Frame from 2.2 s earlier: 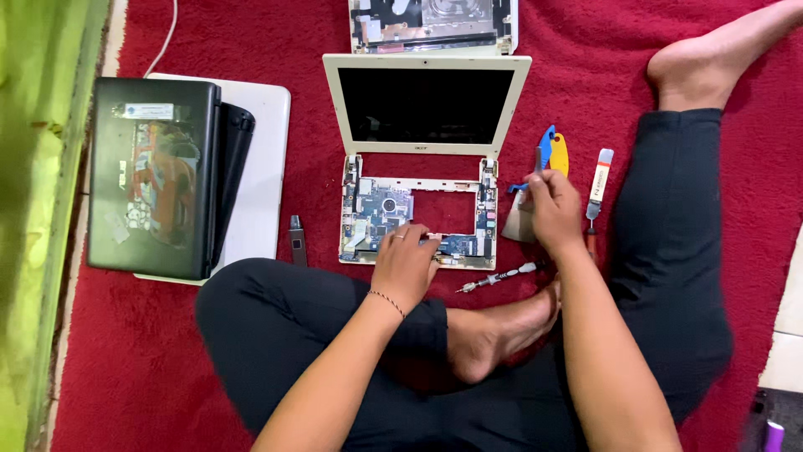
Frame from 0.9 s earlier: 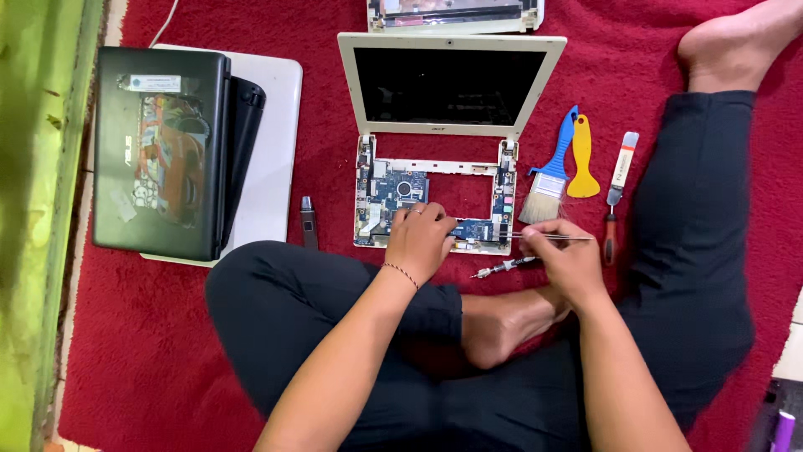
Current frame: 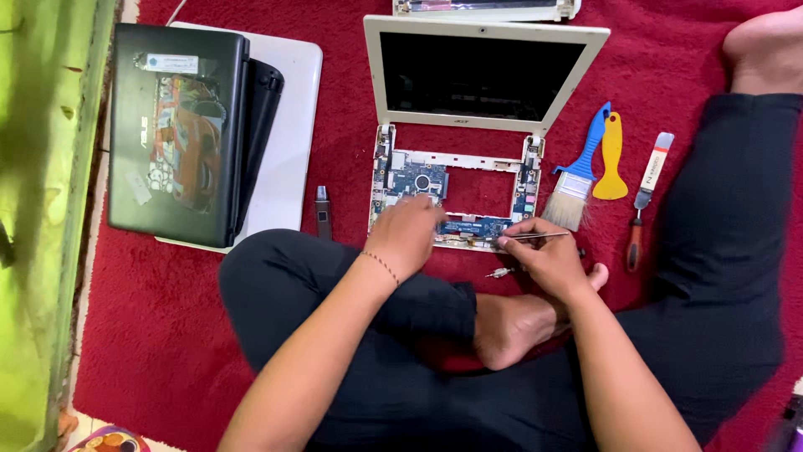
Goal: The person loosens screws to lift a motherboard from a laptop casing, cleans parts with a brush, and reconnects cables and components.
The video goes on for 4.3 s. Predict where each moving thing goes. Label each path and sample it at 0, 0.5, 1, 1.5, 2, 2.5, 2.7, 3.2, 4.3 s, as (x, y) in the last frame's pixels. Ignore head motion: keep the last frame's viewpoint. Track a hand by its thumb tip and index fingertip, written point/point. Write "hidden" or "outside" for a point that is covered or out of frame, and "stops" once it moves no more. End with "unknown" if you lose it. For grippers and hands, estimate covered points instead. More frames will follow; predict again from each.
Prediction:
metal tweezers: (532, 235) (486, 233) (478, 237) (478, 245) (479, 245) (479, 245) (478, 246) (481, 241) (528, 222)
left hand: (430, 231)/(442, 223) (420, 232)/(422, 230) (425, 232)/(427, 228) (427, 234)/(427, 227) (420, 236)/(422, 240) (423, 244)/(424, 244) (423, 244)/(424, 244) (424, 244)/(425, 245) (421, 233)/(426, 228)
right hand: (503, 244)/(509, 232) (464, 243)/(467, 228) (460, 242)/(461, 234) (463, 246)/(463, 236) (465, 246)/(464, 236) (464, 248)/(462, 236) (464, 249)/(462, 237) (465, 243)/(461, 234) (510, 217)/(511, 207)

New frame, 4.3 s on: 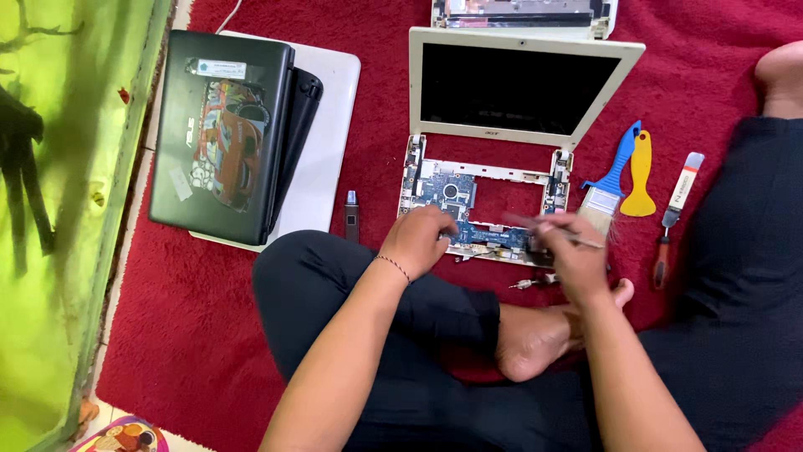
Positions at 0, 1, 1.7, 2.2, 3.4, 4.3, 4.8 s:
metal tweezers: (558, 232) (611, 223) (607, 245) stops
blue-handled paintbrush: (607, 187) (607, 187) (637, 166) (494, 222) (484, 230) (503, 209) (456, 221)
left hand: (445, 240)/(450, 235) (452, 249)/(459, 221) (434, 226)/(451, 214) (433, 225)/(449, 214) (424, 217)/(445, 202) (397, 208)/(401, 200) (397, 209)/(406, 202)
right hand: (536, 228)/(537, 218) (599, 217)/(610, 232) (618, 173)/(644, 170) (483, 233)/(494, 217) (475, 245)/(484, 231) (486, 219)/(500, 213) (451, 238)/(467, 229)

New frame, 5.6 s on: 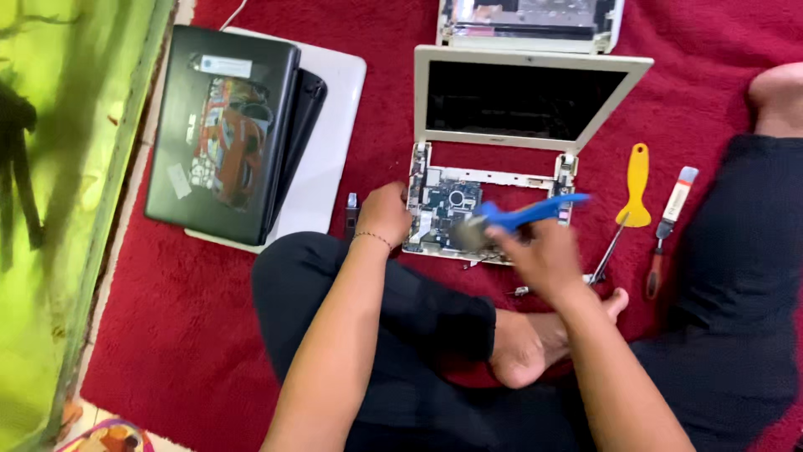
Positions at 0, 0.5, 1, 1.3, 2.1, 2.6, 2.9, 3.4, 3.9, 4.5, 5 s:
blue-handled paintbrush: (504, 220) (567, 203) (485, 181) (461, 173) (429, 141) (570, 165) (611, 190) (612, 198) stops
left hand: (404, 209)/(409, 200) (404, 211)/(408, 201) (401, 208)/(407, 199) (405, 212)/(407, 199) (403, 214)/(407, 198) (403, 210)/(408, 199) (403, 209)/(406, 198) (440, 230)/(450, 225) (451, 246)/(454, 246) (456, 252)/(452, 251) (458, 253)/(452, 253)
right hand: (490, 237)/(506, 233) (548, 215)/(570, 224) (486, 194)/(491, 183) (444, 189)/(456, 174) (434, 163)/(441, 146) (553, 187)/(572, 177) (603, 204)/(611, 196) (554, 232)/(557, 215) (474, 262)/(475, 258) stops

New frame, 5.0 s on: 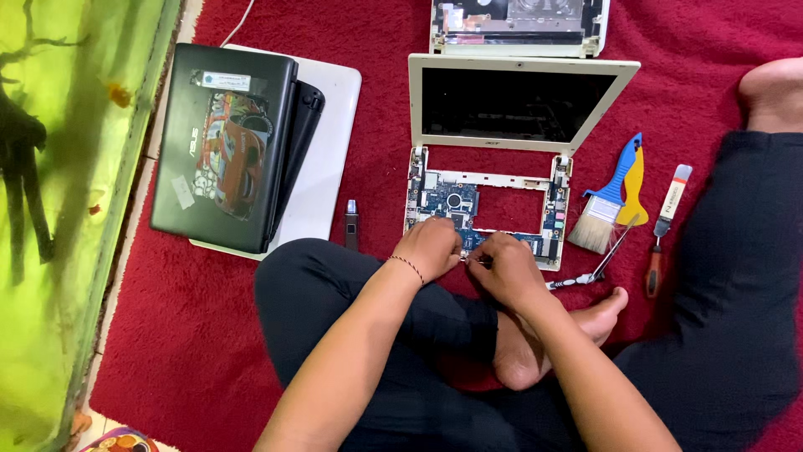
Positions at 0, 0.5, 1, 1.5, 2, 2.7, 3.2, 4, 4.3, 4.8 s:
left hand: (458, 257)/(452, 258) (460, 256)/(454, 251) (458, 256)/(454, 254) (458, 254)/(454, 254) (458, 253)/(454, 253) (460, 254)/(458, 250) (462, 252)/(460, 248) stops
right hand: (471, 263)/(477, 262) (469, 262)/(475, 261) (472, 262)/(477, 262) (470, 262)/(478, 263) (470, 259)/(477, 263) (465, 262)/(474, 257) (465, 261)/(474, 259) (472, 261)/(475, 259) (487, 250)/(489, 247) (482, 254)/(486, 251)

